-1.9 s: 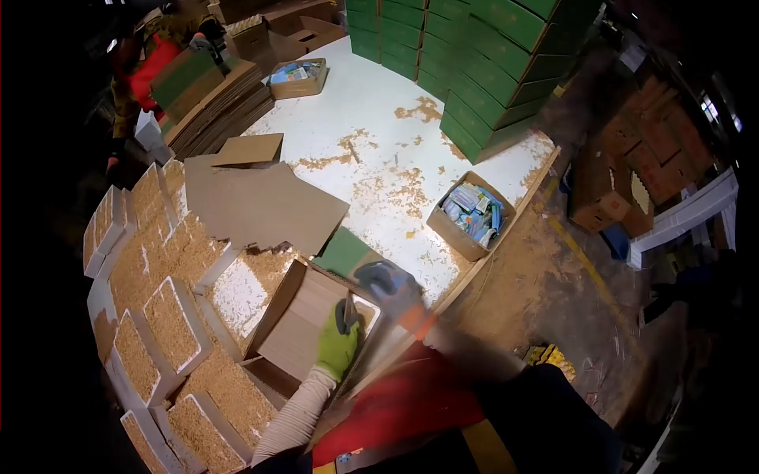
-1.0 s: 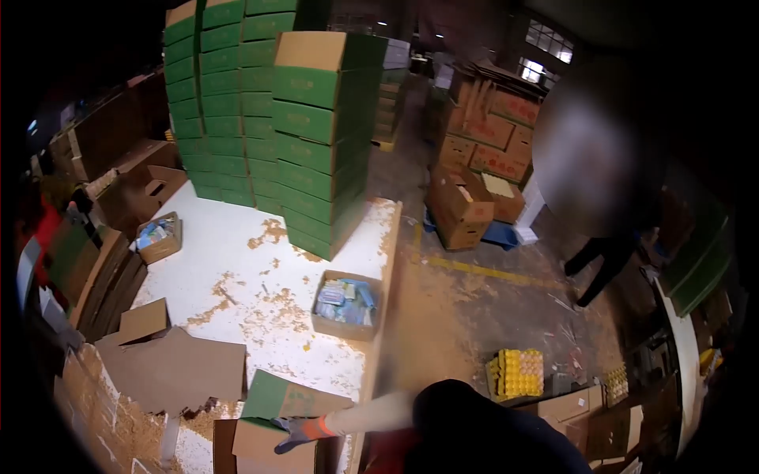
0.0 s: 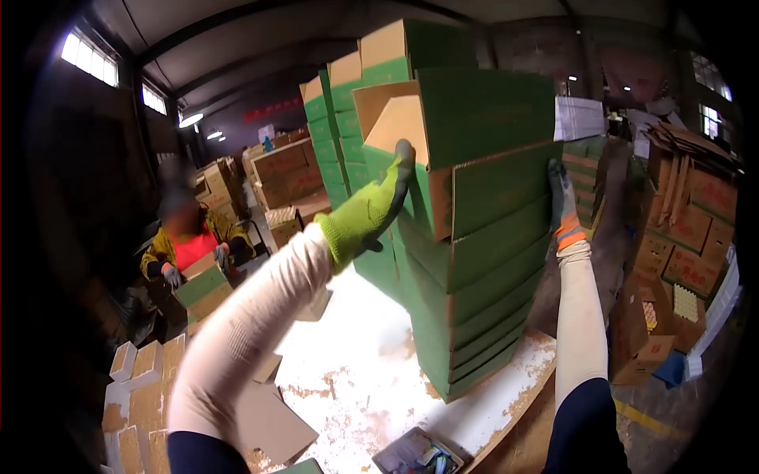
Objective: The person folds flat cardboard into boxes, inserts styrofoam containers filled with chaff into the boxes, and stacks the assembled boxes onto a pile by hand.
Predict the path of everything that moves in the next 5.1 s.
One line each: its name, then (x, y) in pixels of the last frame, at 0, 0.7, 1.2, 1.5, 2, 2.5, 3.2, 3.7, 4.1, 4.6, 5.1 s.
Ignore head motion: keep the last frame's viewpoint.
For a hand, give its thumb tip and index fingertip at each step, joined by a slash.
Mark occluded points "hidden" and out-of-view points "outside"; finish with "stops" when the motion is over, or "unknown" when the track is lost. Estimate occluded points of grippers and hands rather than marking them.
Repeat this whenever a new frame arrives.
green and brown cardboard box: (457, 154) (342, 168) (249, 187) (201, 201) stops
green and brown cardboard box: (302, 468) (302, 468) outside outside outside outside outside outside outside outside outside
styrofoam container filled with chaff: (170, 456) (170, 456) (170, 456) (170, 456) (170, 456) (170, 456) (170, 456) (170, 456) (170, 456) (178, 469) outside
left hand: (406, 143)/(399, 178) outside/(207, 471) outside outside/(172, 467) outside outside outside outside outside outside outside
right hand: (552, 170)/(547, 157) (392, 450)/(389, 436) outside outside/(228, 472) outside outside outside/(257, 471) outside (158, 434)/(158, 423) (172, 456)/(181, 448) outside

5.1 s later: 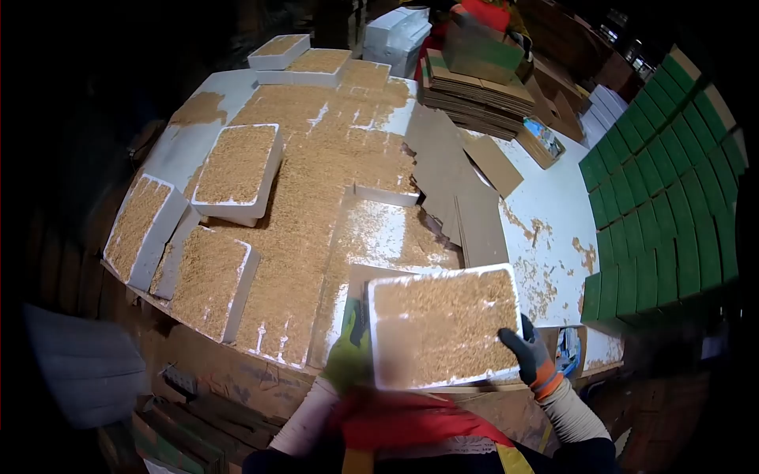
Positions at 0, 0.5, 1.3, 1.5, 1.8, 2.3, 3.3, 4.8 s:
green and brown cardboard box: (427, 332) (414, 325) (414, 330) (414, 330) (414, 330) (414, 330) (459, 293) hidden
styrofoam container filled with chaff: (445, 328) (411, 330) (410, 332) (410, 332) (410, 332) hidden hidden hidden
stack of green boxes: (664, 270) (664, 270) (664, 270) (664, 270) (664, 270) (664, 270) (664, 270) (693, 266)
small printed card: hidden hidden (577, 348) (585, 321) (456, 333) hidden hidden hidden
brown cardboard sheet: hidden hidden (498, 226) (498, 234) (475, 204) (451, 320) hidden hidden
left hand: (371, 339)/(365, 320) (375, 320)/(363, 300) (472, 247)/(476, 243) (474, 251)/(494, 236) (480, 245)/(483, 240) (443, 364)/(469, 346) (447, 297)/(428, 271) (629, 329)/(624, 294)
right hand: (501, 337)/(503, 313) (451, 340)/(467, 339) (576, 344)/(580, 344) (588, 327)/(587, 321) (468, 335)/(472, 318) (541, 323)/(540, 314) (515, 315)/(510, 296) unknown

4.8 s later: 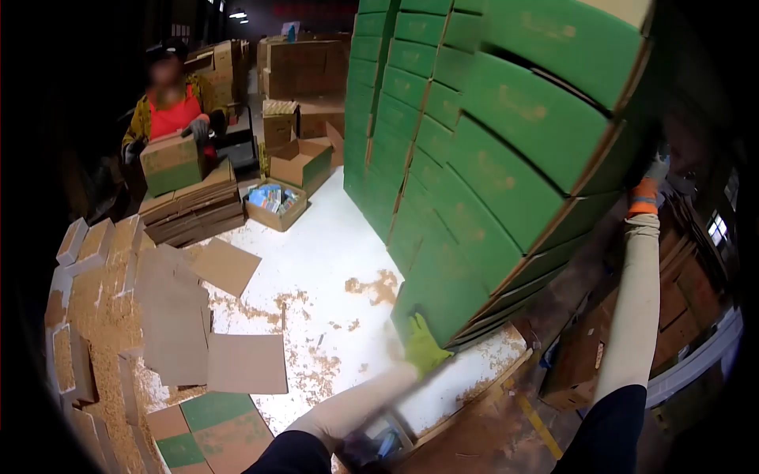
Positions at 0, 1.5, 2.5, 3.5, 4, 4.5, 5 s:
green and brown cardboard box: (213, 436) (196, 441) (139, 437) (149, 446) (182, 454) (201, 447) (168, 468)
stack of green boxes: (516, 201) (387, 298) stops
left hand: (460, 355)/(419, 318) (168, 468)/(153, 459) outside/(145, 462) (150, 461)/(136, 437) (144, 460)/(139, 453) (159, 470)/(157, 465) (156, 454)/(144, 444)
right hand: (652, 146)/(656, 130) (259, 449)/(273, 429) (140, 408)/(138, 390) (156, 454)/(144, 432) (188, 417)/(214, 401) (282, 454)/(264, 434) (97, 402)/(103, 400)

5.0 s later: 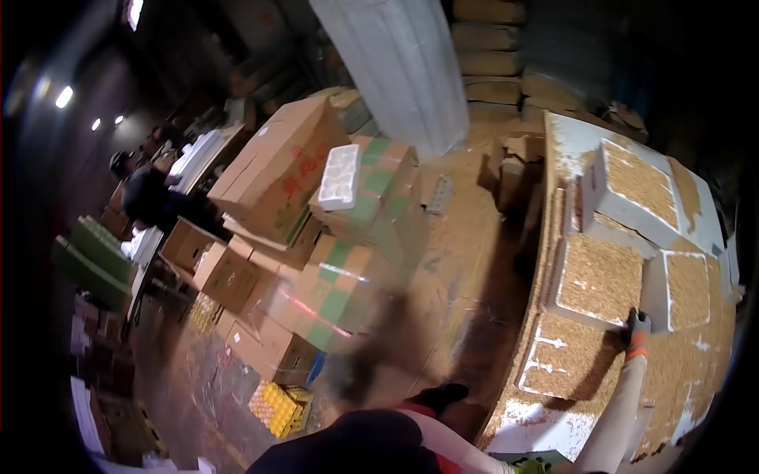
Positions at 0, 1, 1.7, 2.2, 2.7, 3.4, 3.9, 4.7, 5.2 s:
green and brown cardboard box: (528, 462) outside outside outside outside outside outside outside outside
styrofoam container filled with chaff: (599, 282) outside outside outside outside outside outside hidden hidden
left hand: outside/(565, 461) outside outside outside outside unknown

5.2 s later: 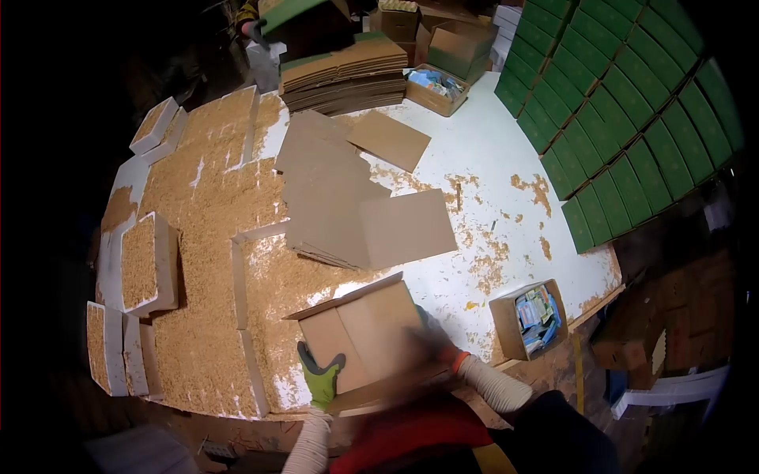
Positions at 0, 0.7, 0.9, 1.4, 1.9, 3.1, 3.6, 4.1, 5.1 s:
green and brown cardboard box: (362, 341) (523, 208) stops
bundle of flat cardboard boxes: hidden outside outside outside outside outside (362, 401) (350, 309) (350, 309)
pink and white plastic straps: hidden outside outside outside outside outside (364, 428) (363, 353) (271, 456)
left hand: (343, 355)/(313, 338) (451, 341)/(446, 322) (363, 416)/(351, 406) outside outside outside (426, 456)/(428, 442) (456, 326)/(454, 311) (261, 469)/(254, 463)
right hand: (402, 327)/(417, 302) (519, 208)/(519, 195) (469, 205)/(469, 183) outside outside outside (352, 305)/(335, 322) (509, 340)/(501, 327) (356, 455)/(342, 439)

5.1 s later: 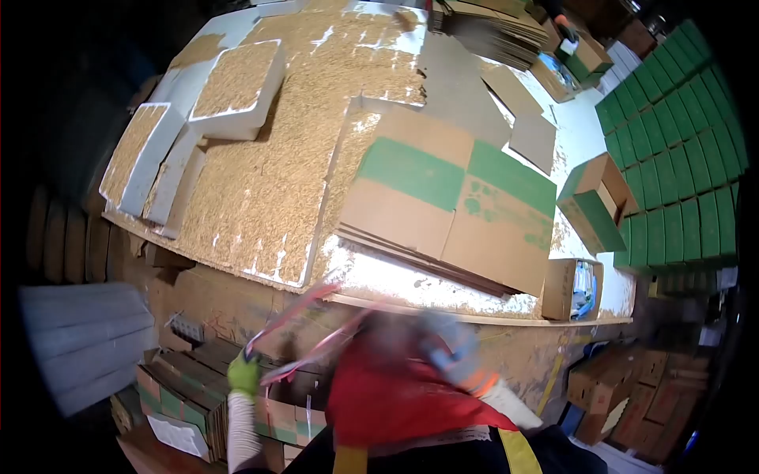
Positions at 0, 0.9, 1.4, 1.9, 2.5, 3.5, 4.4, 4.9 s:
bundle of flat cardboard boxes: (448, 204) (470, 233) (486, 253) stops
green and brown cardboard box: (451, 196) (495, 226) (558, 244) (599, 238) (576, 182) (559, 194) (507, 234) (495, 204)
left hand: (258, 354)/(252, 345) (352, 222)/(364, 215) (414, 299)/(445, 256) (539, 125)/(577, 56) (572, 213)/(581, 195) (487, 220)/(501, 193) (521, 204)/(454, 122) (439, 231)/(436, 202)
right hand: (431, 345)/(430, 318) (548, 252)/(539, 243) (557, 260)/(572, 249) (591, 194)/(592, 175) (576, 156)/(557, 138) (599, 329)/(606, 248) (577, 197)/(535, 165) (584, 219)/(579, 197)

